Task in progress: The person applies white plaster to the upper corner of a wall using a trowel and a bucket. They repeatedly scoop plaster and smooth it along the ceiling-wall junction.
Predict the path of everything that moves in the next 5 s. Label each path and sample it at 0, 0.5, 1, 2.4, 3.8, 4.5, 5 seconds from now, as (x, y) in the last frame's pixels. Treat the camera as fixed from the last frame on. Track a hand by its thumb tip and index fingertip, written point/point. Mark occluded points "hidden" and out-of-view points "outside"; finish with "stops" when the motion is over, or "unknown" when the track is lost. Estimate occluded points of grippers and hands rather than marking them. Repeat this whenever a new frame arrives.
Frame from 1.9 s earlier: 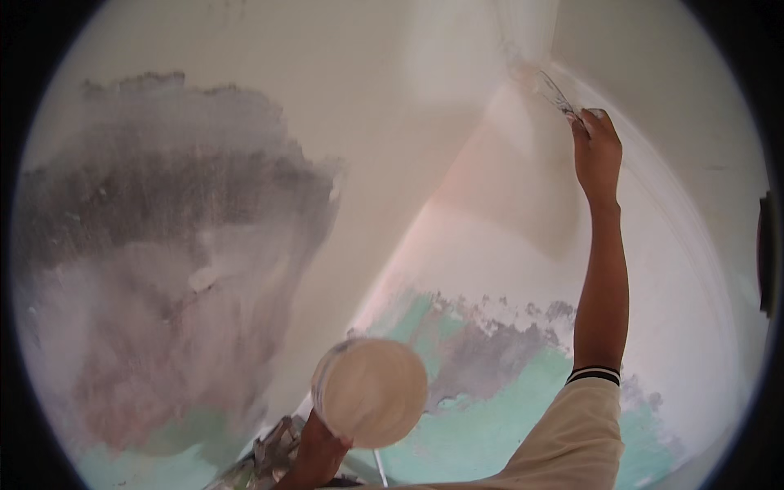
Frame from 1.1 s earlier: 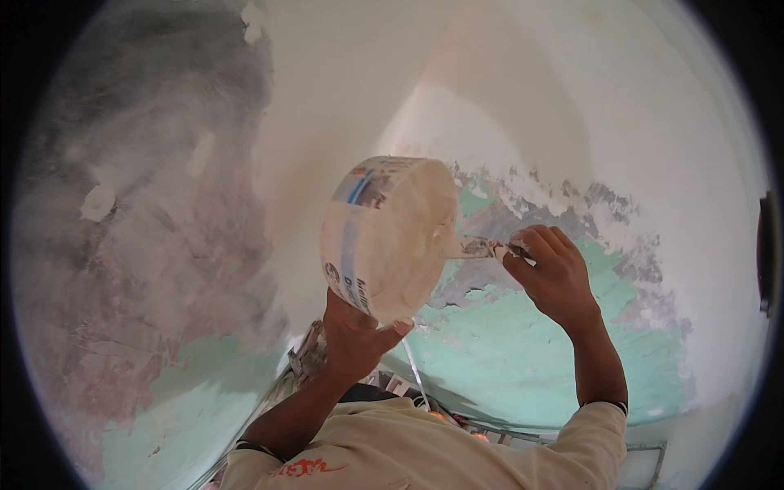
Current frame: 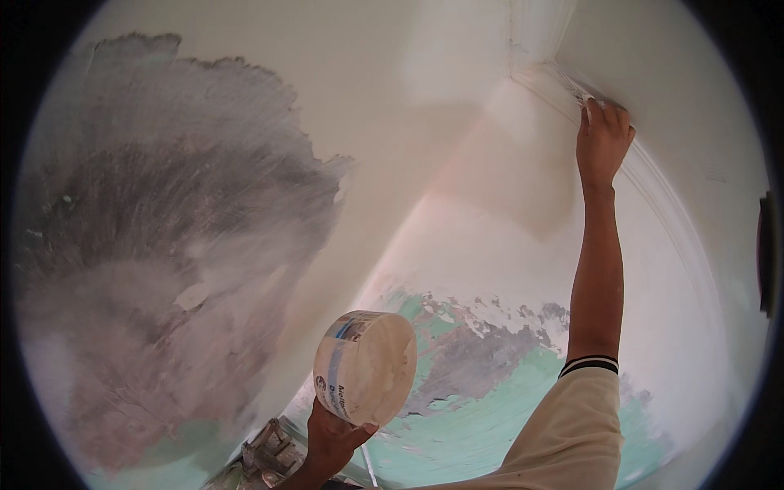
round plastic plaster tub: (365, 369) (370, 367) (372, 365) (369, 360) (345, 364) stops
plaster-covered putty knife: (581, 96) (587, 89) (580, 86) (575, 98) (518, 94) (517, 99) (525, 108)
left hand: (379, 424)/(343, 378) (382, 421)/(347, 381) (386, 419)/(352, 377) (384, 412)/(349, 372) (365, 414)/(315, 376) (359, 411)/(313, 374) (356, 413)/(311, 375)
right hand: (585, 108)/(588, 100) (592, 104)/(595, 96) (586, 102)/(587, 93) (584, 113)/(588, 107) (521, 94)/(513, 94) (521, 100)/(509, 105) (519, 116)/(521, 112)

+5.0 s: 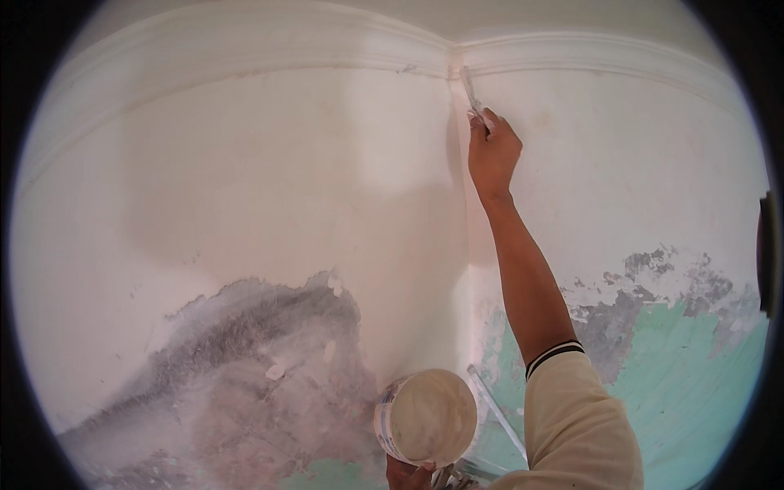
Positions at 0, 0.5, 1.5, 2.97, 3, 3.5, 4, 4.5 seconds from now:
round plastic plaster tub: (426, 419) (421, 422) (423, 423) (418, 425) (417, 425) (419, 422) (419, 399) (424, 389)
plaster-covered putty knife: (477, 107) (451, 92) (460, 111) (463, 110) (464, 109) (472, 124) (493, 386) (506, 373)
left hand: (433, 461)/(401, 434) (429, 461)/(396, 434) (430, 460)/(398, 433) (427, 467)/(398, 437) (427, 468)/(397, 437) (426, 463)/(397, 435) (424, 449)/(391, 415) (450, 453)/(401, 412)
right hand: (476, 119)/(478, 112) (448, 107)/(454, 93) (462, 117)/(463, 114) (465, 109)/(460, 116) (466, 109)/(460, 117) (472, 123)/(466, 132) (512, 387)/(508, 388) (528, 379)/(525, 373)

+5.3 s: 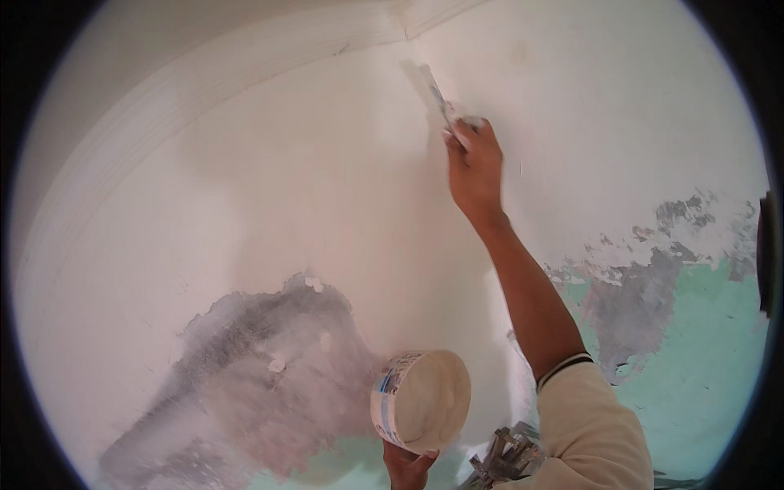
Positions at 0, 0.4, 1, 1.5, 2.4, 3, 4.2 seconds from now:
round plastic plaster tub: (421, 401) (412, 410) (418, 407) (416, 411) (412, 415) (415, 415) (425, 412)
plaster-covered putty knife: (447, 113) (419, 69) (424, 76) (419, 71) (418, 70) (417, 75) (435, 64)
left hand: (435, 447)/(397, 417) (430, 455)/(386, 425) (434, 453)/(393, 421) (433, 456)/(393, 426) (429, 461)/(391, 429) (432, 460)/(393, 429) (442, 456)/(411, 427)
right hand: (449, 139)/(448, 125) (417, 91)/(418, 76) (425, 97)/(424, 79) (422, 91)/(421, 77) (421, 91)/(420, 75) (418, 97)/(415, 78) (439, 77)/(443, 66)

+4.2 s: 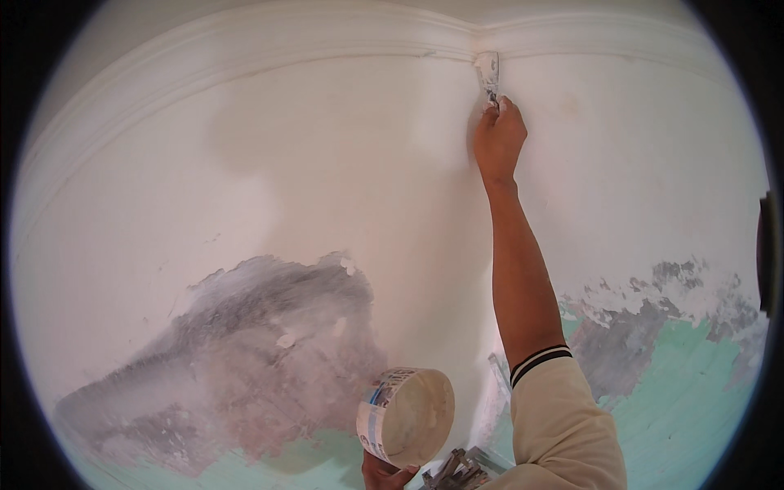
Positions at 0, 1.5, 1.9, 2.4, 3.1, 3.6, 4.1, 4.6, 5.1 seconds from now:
round plastic plaster tub: (405, 416) (402, 415) (397, 414) (415, 375) (437, 388) (451, 399) stops
plaster-covered putty knife: (491, 93) (484, 95) (470, 132) (535, 398) (554, 320) (531, 76) (522, 57) stops
left hand: (417, 461)/(387, 430) (410, 460)/(377, 425) (402, 462)/(372, 426) (414, 439)/(390, 398) (452, 449)/(412, 408) (462, 454)/(431, 413) stops
right hand: (492, 106)/(497, 97) (488, 109)/(489, 98) (473, 152)/(465, 157) (553, 412)/(551, 406) (577, 332)/(574, 327) (546, 83)/(541, 75) (540, 63)/(532, 58) (550, 66)/(539, 60) (544, 66)/(532, 60)

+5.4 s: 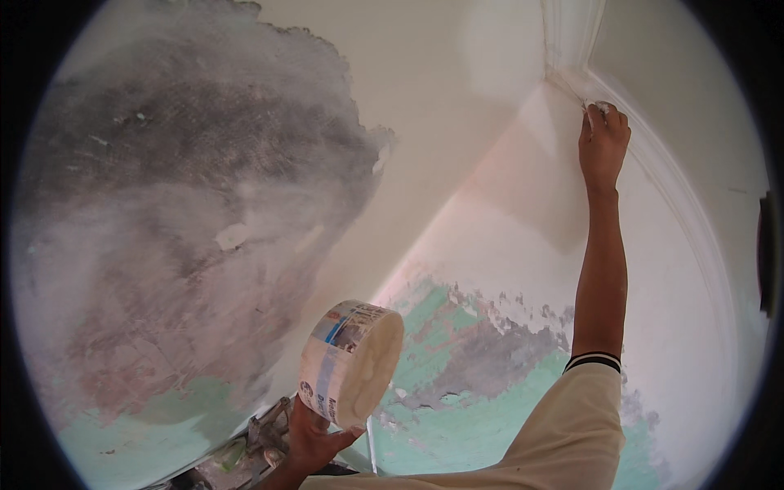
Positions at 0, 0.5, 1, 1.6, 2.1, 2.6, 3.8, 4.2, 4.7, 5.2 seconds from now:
round plastic plaster tub: (352, 364) (351, 365) (346, 365) (347, 369) (314, 342) (271, 362) (245, 378) (243, 378) (248, 378) (256, 370)
plaster-covered putty knife: (582, 100) (579, 118) (589, 141) (570, 188) (490, 289) (534, 108) (508, 78) (519, 84) (521, 92) (522, 155)
left hand: (364, 431)/(326, 379) (366, 431)/(327, 381) (359, 430)/(320, 378) (356, 432)/(317, 377) (314, 417)/(277, 357) (282, 433)/(235, 377) (266, 451)/(207, 400) (265, 451)/(209, 401) (269, 448)/(216, 401) (278, 446)/(220, 391)
right hand: (588, 114)/(586, 105) (580, 131)/(581, 124) (588, 156)/(592, 149) (568, 205)/(565, 207) (488, 305)/(482, 312) (524, 115)/(522, 117) (521, 79)/(507, 85) (529, 86)/(516, 90) (532, 91)/(517, 96) (520, 157)/(501, 173)

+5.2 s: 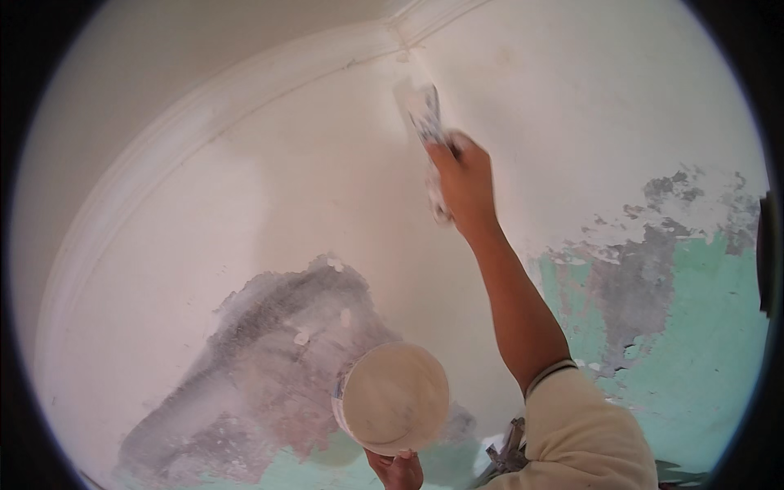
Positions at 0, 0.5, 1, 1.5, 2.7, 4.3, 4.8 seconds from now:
round plastic plaster tub: (392, 399) (386, 367) (362, 384) (359, 397) (368, 389) (364, 394) (365, 395)
plaster-covered putty knife: (432, 141) (457, 357) (463, 178) (426, 83) (437, 365) (420, 78) (423, 79)
left hand: (409, 448)/(376, 422) (423, 420)/(362, 391) (399, 435)/(348, 410) (396, 446)/(346, 423) (392, 439)/(353, 414) (393, 445)/(349, 419) (395, 444)/(359, 422)
right hand: (430, 145)/(438, 168) (485, 372)/(469, 359) (470, 178)/(460, 185) (427, 99)/(429, 85) (471, 350)/(463, 348) (423, 97)/(422, 83) (427, 98)/(425, 86)

